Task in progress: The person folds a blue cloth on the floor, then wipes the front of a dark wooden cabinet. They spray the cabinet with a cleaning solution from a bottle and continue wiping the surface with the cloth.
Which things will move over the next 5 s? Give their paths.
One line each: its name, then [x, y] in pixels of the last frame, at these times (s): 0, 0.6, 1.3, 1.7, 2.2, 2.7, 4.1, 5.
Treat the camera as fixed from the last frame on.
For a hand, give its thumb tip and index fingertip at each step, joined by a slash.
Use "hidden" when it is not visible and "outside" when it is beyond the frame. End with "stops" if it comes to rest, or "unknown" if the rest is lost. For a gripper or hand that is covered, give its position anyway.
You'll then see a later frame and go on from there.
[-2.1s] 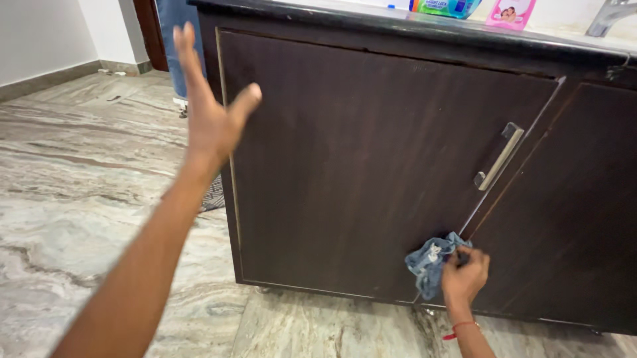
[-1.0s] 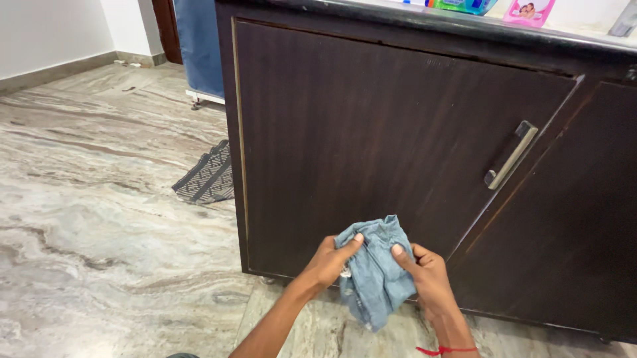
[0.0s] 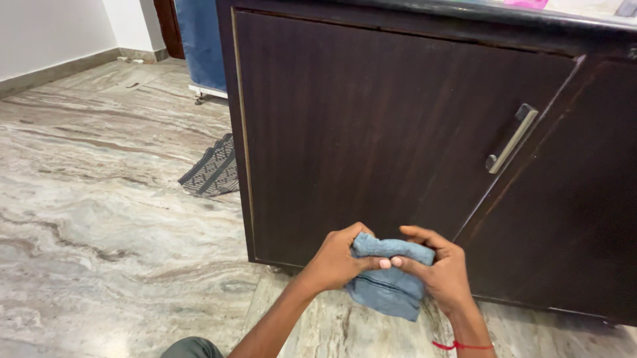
blue cloth: [390, 276] [401, 272] [402, 252] [385, 218] [388, 227] [407, 246] [343, 207] [366, 248]
clear spray bottle with blue nozzle: hidden hidden hidden hidden hidden outside [425, 318] [417, 301]
left hand: [389, 267]/[372, 246] [381, 234]/[376, 234] [381, 239]/[402, 255] [375, 230]/[375, 220] [377, 235]/[373, 224] [397, 251]/[392, 242] [328, 195]/[334, 193] [348, 216]/[361, 221]
right hand: [396, 262]/[402, 234] [408, 272]/[415, 257] [397, 261]/[405, 245] [395, 264]/[406, 237] outside outside [401, 291]/[400, 270] [392, 270]/[413, 253]

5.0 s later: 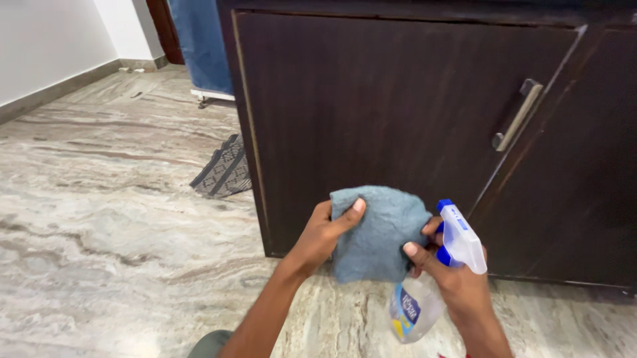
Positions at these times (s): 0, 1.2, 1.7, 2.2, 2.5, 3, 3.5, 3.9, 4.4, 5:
blue cloth: [379, 233] [369, 249] [355, 287] [355, 295] [330, 302] [318, 268] [263, 299] [255, 302] [255, 304] [258, 310]
clear spray bottle with blue nozzle: [432, 279] [442, 290] [425, 271] [426, 275] [424, 263] [389, 290] [303, 251] [294, 278] [302, 272] [425, 330]
left hand: [360, 203]/[372, 208] [369, 230]/[358, 221] [377, 278]/[375, 259] [369, 294]/[373, 265] [355, 290]/[355, 265] [316, 230]/[319, 218] [239, 283]/[240, 276] [234, 285]/[237, 278] stops
right hand: [406, 252]/[425, 235] [419, 265]/[435, 240] [394, 271]/[408, 252] [388, 286]/[398, 270] [401, 268]/[403, 255] [372, 266]/[375, 250] [286, 205]/[287, 197] [253, 214]/[276, 217] [263, 209]/[285, 217] [409, 289]/[419, 281]

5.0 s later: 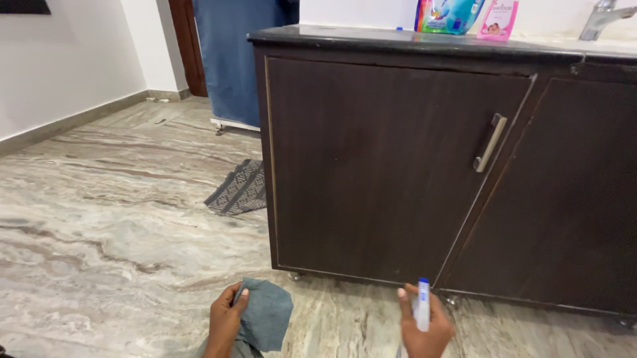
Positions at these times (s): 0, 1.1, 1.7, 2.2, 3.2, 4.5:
blue cloth: [265, 313] [258, 314] [260, 314] [260, 309] [356, 235] [379, 211]
clear spray bottle with blue nozzle: [416, 328] [426, 310] [429, 293] [431, 272] [451, 257] hidden
left hand: [247, 292]/[248, 285] [240, 294]/[242, 290] [243, 293]/[244, 287] [243, 288]/[246, 282] [339, 209]/[342, 205] [362, 186]/[367, 183]
right hand: [402, 291]/[412, 285] [414, 286]/[418, 280] [436, 278]/[428, 264] [457, 263]/[446, 250] [457, 255]/[466, 249] [557, 354]/[567, 351]

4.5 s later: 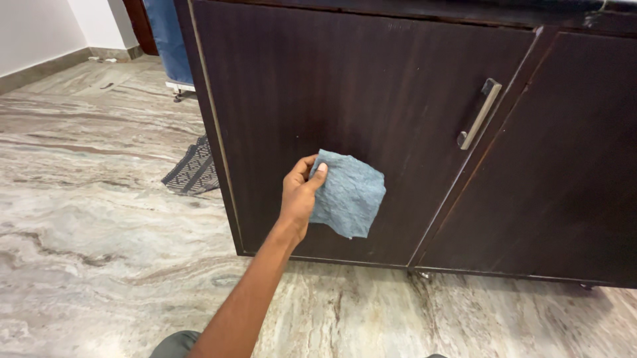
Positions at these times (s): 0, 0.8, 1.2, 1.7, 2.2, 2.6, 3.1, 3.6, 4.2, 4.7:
blue cloth: [346, 194] [352, 195] [355, 196] [362, 202] [353, 183] [352, 152] [346, 103] [321, 95] [297, 70] [242, 48]
left hand: [325, 164]/[331, 160] [330, 165]/[336, 161] [334, 165]/[340, 162] [345, 173]/[350, 167] [334, 166]/[328, 135] [327, 152]/[317, 112] [304, 102]/[309, 69] outside outside outside
right hand: [527, 327]/[536, 322] [468, 281]/[476, 270] [478, 270]/[488, 265] [442, 221]/[451, 210] [376, 173]/[386, 152] [333, 162]/[345, 138] [312, 119]/[320, 85] [308, 119]/[306, 75] [261, 86]/[277, 46] [222, 78]/[207, 34]

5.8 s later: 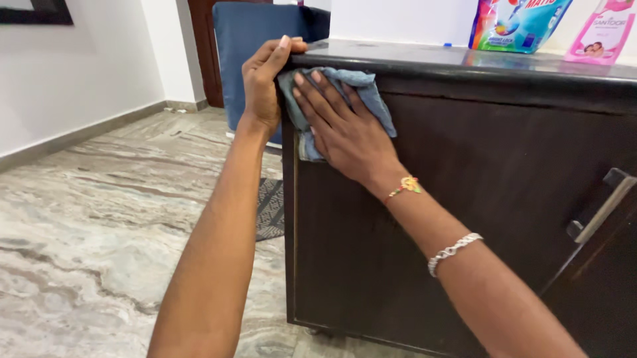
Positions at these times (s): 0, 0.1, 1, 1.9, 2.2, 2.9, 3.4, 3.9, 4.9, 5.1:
blue cloth: [334, 107] [350, 109] [335, 96] [336, 98] [498, 113] [514, 161] [462, 206] [443, 229] [449, 220] [448, 221]
clear spray bottle with blue nozzle: outside outside outside outside outside outside outside outside [528, 289] [531, 293]
left hand: [284, 40]/[301, 49] [286, 41]/[303, 50] [258, 40]/[307, 47] [255, 40]/[299, 49] [257, 37]/[300, 47] [512, 173]/[489, 145] [460, 180]/[453, 178] [437, 200]/[431, 197] [452, 190]/[441, 179] [452, 188]/[440, 180]
right hand: [315, 128]/[298, 89] [331, 133]/[312, 95] [338, 145]/[307, 104] [342, 128]/[318, 118] [494, 143]/[465, 134] [483, 194]/[494, 156] outside outside [531, 182]/[523, 194] [526, 186]/[521, 197]

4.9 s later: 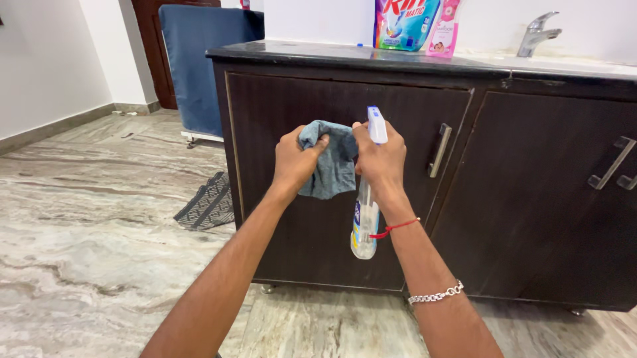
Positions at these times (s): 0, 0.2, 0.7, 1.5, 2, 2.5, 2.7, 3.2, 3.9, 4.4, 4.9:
blue cloth: [328, 159] [328, 160] [329, 162] [321, 179] [224, 180] [225, 244] [244, 252] [303, 263] [300, 268] [289, 258] [313, 254]
clear spray bottle with blue nozzle: [368, 191] [369, 192] [383, 201] [358, 275] [288, 280] [269, 298] [289, 308] [363, 325] [352, 334] [347, 327] [412, 309]
left hand: [326, 138]/[323, 134] [326, 137]/[322, 134] [326, 140]/[322, 135] [315, 157]/[311, 154] [212, 169]/[203, 174] [212, 229]/[204, 234] [234, 236]/[226, 240] [292, 246]/[284, 247] [291, 251]/[282, 253] [280, 242]/[273, 245] [303, 237]/[298, 238]
right hand: [356, 124]/[358, 133] [356, 127]/[359, 136] [358, 134]/[377, 150] [332, 221]/[342, 226] [263, 236]/[282, 240] [254, 253]/[272, 265] [274, 264]/[291, 262] [350, 273]/[364, 276] [335, 297]/[348, 298] [357, 288]/[368, 296] [425, 287]/[438, 289]

